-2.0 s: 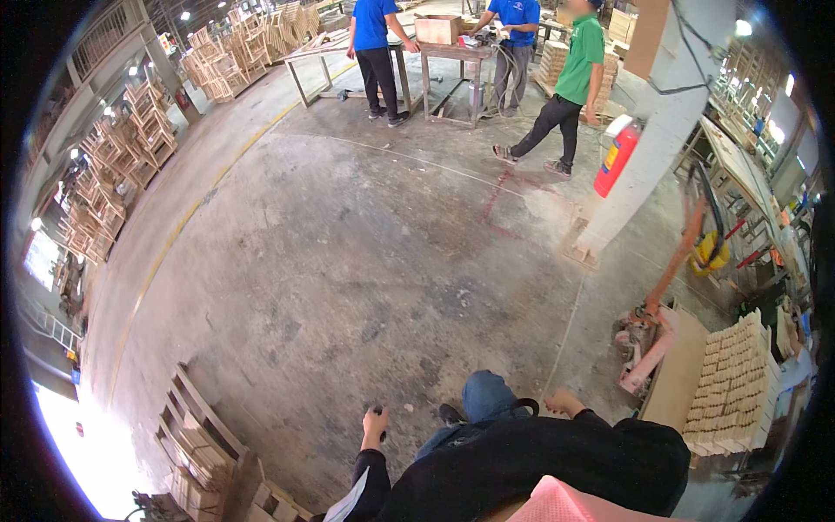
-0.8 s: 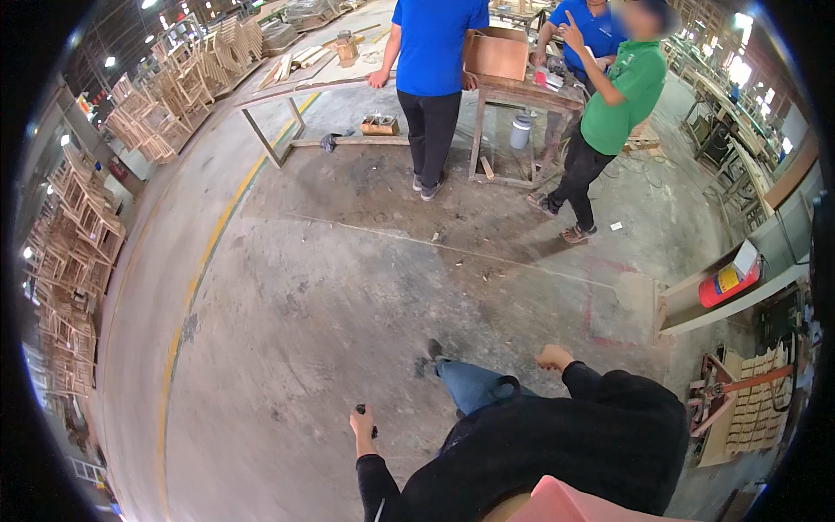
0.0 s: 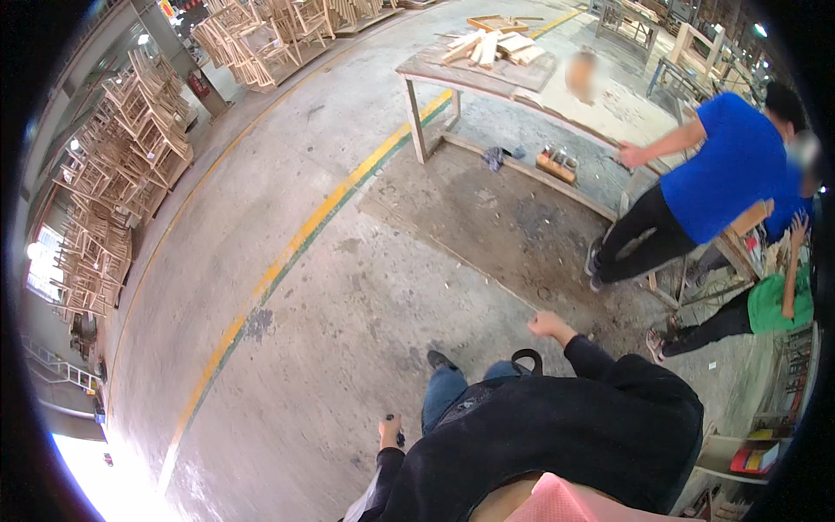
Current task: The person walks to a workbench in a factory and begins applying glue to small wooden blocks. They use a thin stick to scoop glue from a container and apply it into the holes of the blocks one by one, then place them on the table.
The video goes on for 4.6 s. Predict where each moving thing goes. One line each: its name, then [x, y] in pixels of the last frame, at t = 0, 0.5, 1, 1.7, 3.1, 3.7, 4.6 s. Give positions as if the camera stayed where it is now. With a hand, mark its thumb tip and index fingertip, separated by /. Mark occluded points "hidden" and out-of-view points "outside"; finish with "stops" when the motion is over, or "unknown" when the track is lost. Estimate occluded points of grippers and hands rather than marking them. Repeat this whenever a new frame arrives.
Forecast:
small black handheld device: [395, 429] [327, 276] [308, 201] [328, 89] [480, 31] [567, 43] [655, 83]
left hand: [401, 410]/[392, 416] [338, 268]/[331, 277] [317, 203]/[313, 212] [337, 86]/[333, 90] [488, 37]/[483, 38] [570, 53]/[568, 54] [658, 94]/[655, 96]
right hand: [531, 324]/[536, 328] [470, 247]/[476, 256] [396, 126]/[402, 132] [400, 81]/[402, 84] [514, 55]/[513, 60] [552, 76]/[549, 79] [626, 107]/[623, 108]

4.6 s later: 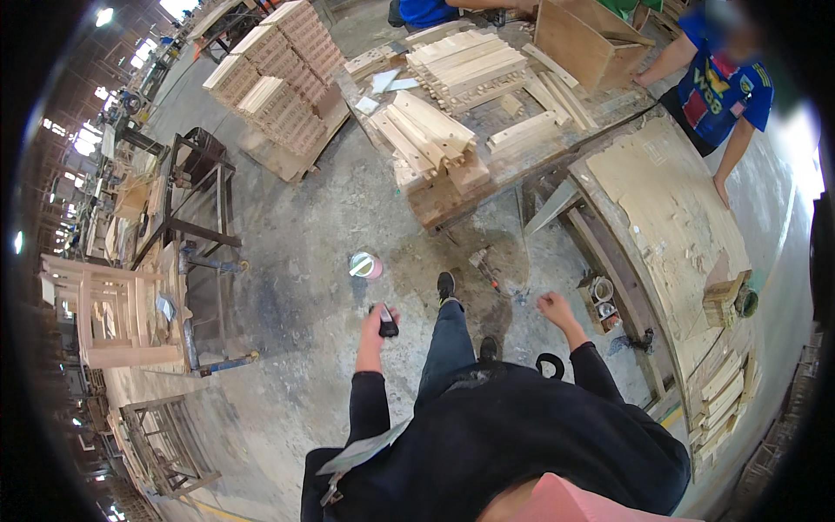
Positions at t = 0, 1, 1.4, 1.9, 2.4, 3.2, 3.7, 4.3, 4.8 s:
small black handheld device: [386, 321] [344, 95] stops
straight pale wooden blocks: [548, 99] [548, 99] [548, 99] [548, 99] [548, 99] [548, 99] [548, 99] [548, 111] [648, 132]
left hand: [380, 303]/[386, 306] [346, 94]/[348, 98] [352, 90]/[347, 96] [343, 100]/[344, 102] [372, 81]/[382, 81] [704, 297]/[711, 314] [547, 114]/[547, 111] [538, 111]/[547, 108] [650, 147]/[653, 146]
right hand: [541, 302]/[543, 305] [563, 331]/[563, 335] [553, 334]/[553, 337] [556, 330]/[557, 332] [554, 324]/[554, 329] [591, 346]/[587, 348] [599, 403]/[595, 407] [594, 365]/[588, 370] [575, 392]/[571, 394]

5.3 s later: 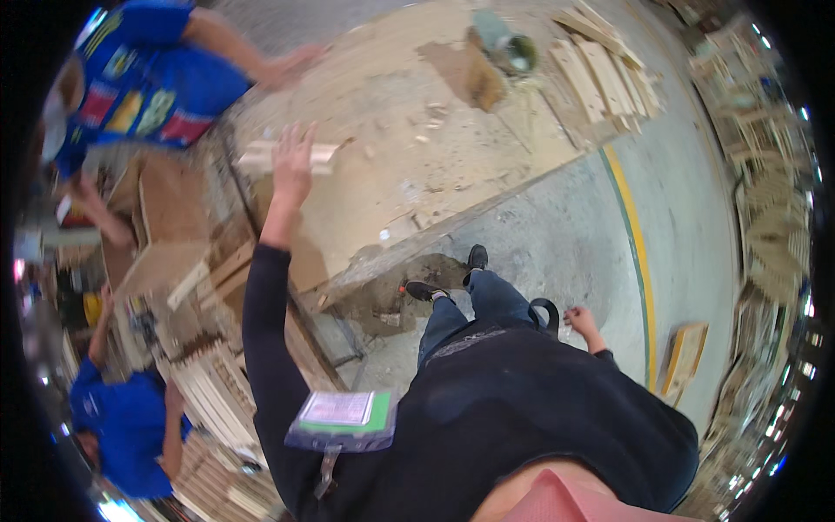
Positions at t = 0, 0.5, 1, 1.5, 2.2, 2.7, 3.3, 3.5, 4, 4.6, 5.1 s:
pair of curved wooden blocks with holes: [575, 81] [575, 81] [558, 79] [589, 76] [510, 141] [504, 140] [520, 137] [515, 137] [514, 133] [510, 123] [506, 120]
thin wooden glue stick: hidden [534, 115] [534, 115] [534, 115] [534, 115] [577, 133] [558, 52] [562, 58] [553, 56] [565, 41] [571, 37]
left hand: [303, 158]/[316, 126] [487, 200]/[487, 175] [546, 171]/[537, 151] [589, 123]/[568, 90] [528, 136]/[510, 118] [522, 136]/[505, 119] [533, 135]/[519, 115] [530, 136]/[514, 118] [529, 131]/[512, 117] [525, 124]/[507, 109] [523, 123]/[507, 108]
right hand: [567, 309]/[567, 312] [583, 103]/[586, 94] [554, 91]/[573, 74] [584, 112]/[598, 72] [550, 139]/[536, 120] [567, 131]/[559, 127] [546, 54]/[546, 56] [543, 60]/[542, 62] [553, 53]/[547, 54] [569, 38]/[560, 41] [574, 31]/[570, 39]

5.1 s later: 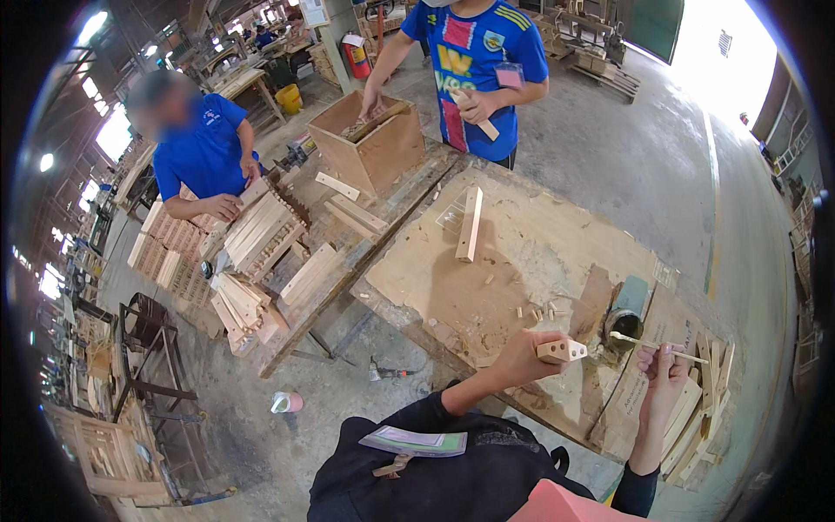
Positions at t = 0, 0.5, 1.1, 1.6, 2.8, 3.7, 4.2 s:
thin wooden glue stick: [659, 347] [654, 363] [654, 376] [659, 371] [657, 369] [651, 356] [639, 334]
right hand: [669, 345]/[661, 350] [654, 359]/[653, 356] [641, 371]/[644, 369] [645, 367]/[647, 365] [639, 363]/[642, 361] [629, 353]/[632, 349] [630, 330]/[629, 335]

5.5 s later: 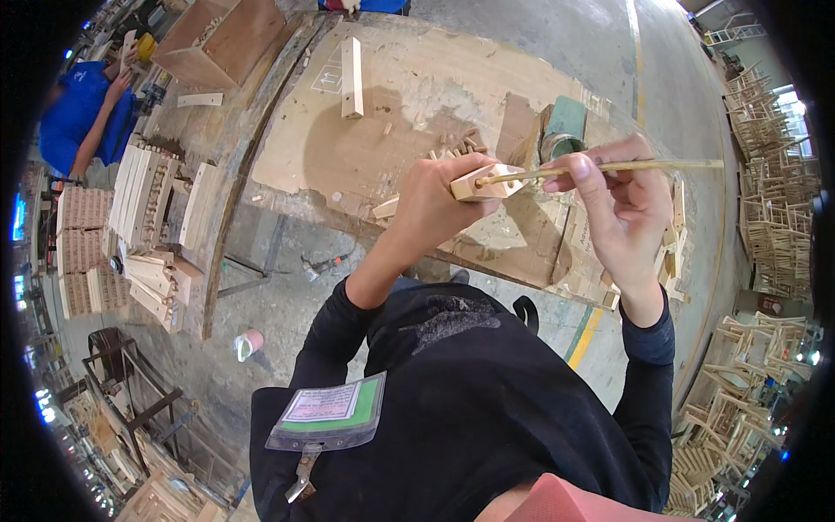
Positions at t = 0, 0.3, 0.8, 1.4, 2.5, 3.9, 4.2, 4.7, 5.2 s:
pair of curved wooden blocks with holes: [484, 183] [490, 188] [493, 185] [499, 183] [500, 223] [469, 193] [477, 193] [495, 208] [502, 218]
thin wooden glue stick: [601, 167] [600, 177] [609, 174] [615, 182] hidden [600, 197] [600, 186] [630, 186] [635, 210]
left hand: [496, 200]/[498, 167] [504, 202]/[510, 174] [505, 201]/[510, 168] [509, 201]/[509, 166] [455, 187]/[467, 185] [474, 211]/[486, 164] [477, 216]/[493, 168] [492, 223]/[519, 177] [502, 238]/[526, 185]
right hand: [569, 163]/[575, 161] [559, 169]/[569, 169] [568, 166]/[574, 169] [576, 173]/[583, 172] [530, 216]/[520, 199] [585, 183]/[580, 183] [601, 185]/[595, 183] [634, 186]/[627, 184] [616, 207]/[621, 200]

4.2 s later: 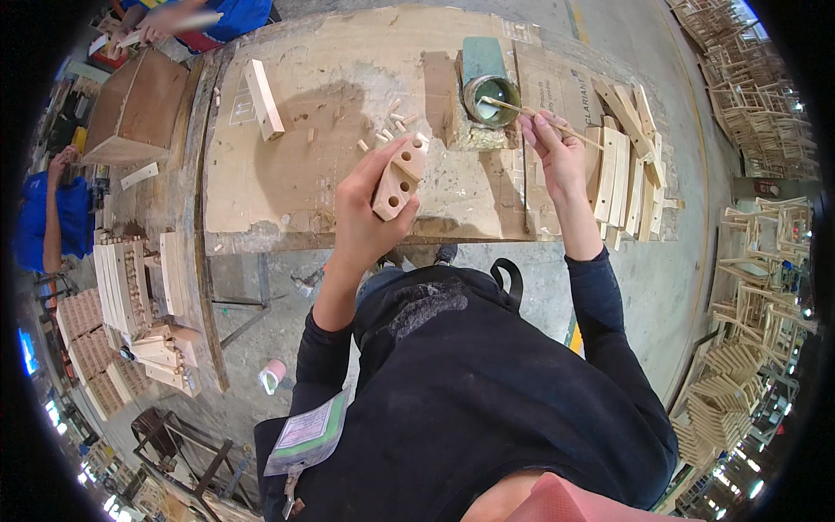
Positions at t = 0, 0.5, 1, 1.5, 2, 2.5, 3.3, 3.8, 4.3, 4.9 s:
pair of curved wooden blocks with holes: [399, 176] [419, 187] [428, 196] [430, 199] [433, 199] [435, 200] [433, 188] [432, 184] [433, 180] [407, 171]
thin wooden glue stick: [543, 119] [573, 110] [573, 142] [572, 148] [582, 145] [578, 160] [583, 153] [563, 178] [565, 166] [590, 102]
left hand: [409, 199]/[406, 145] [423, 202]/[432, 146] [438, 216]/[441, 152] [430, 212]/[443, 154] [434, 213]/[444, 153] [436, 214]/[445, 153] [433, 206]/[438, 146] [432, 201]/[438, 140] [432, 200]/[438, 133] [409, 193]/[412, 131]
right hand: [543, 117]/[537, 117] [577, 108]/[568, 108] [546, 145]/[552, 135] [532, 154]/[535, 142] [546, 150]/[549, 138] [526, 167]/[532, 156] [553, 154]/[558, 142] [512, 183]/[524, 172] [517, 175]/[528, 162] [566, 101]/[569, 99]

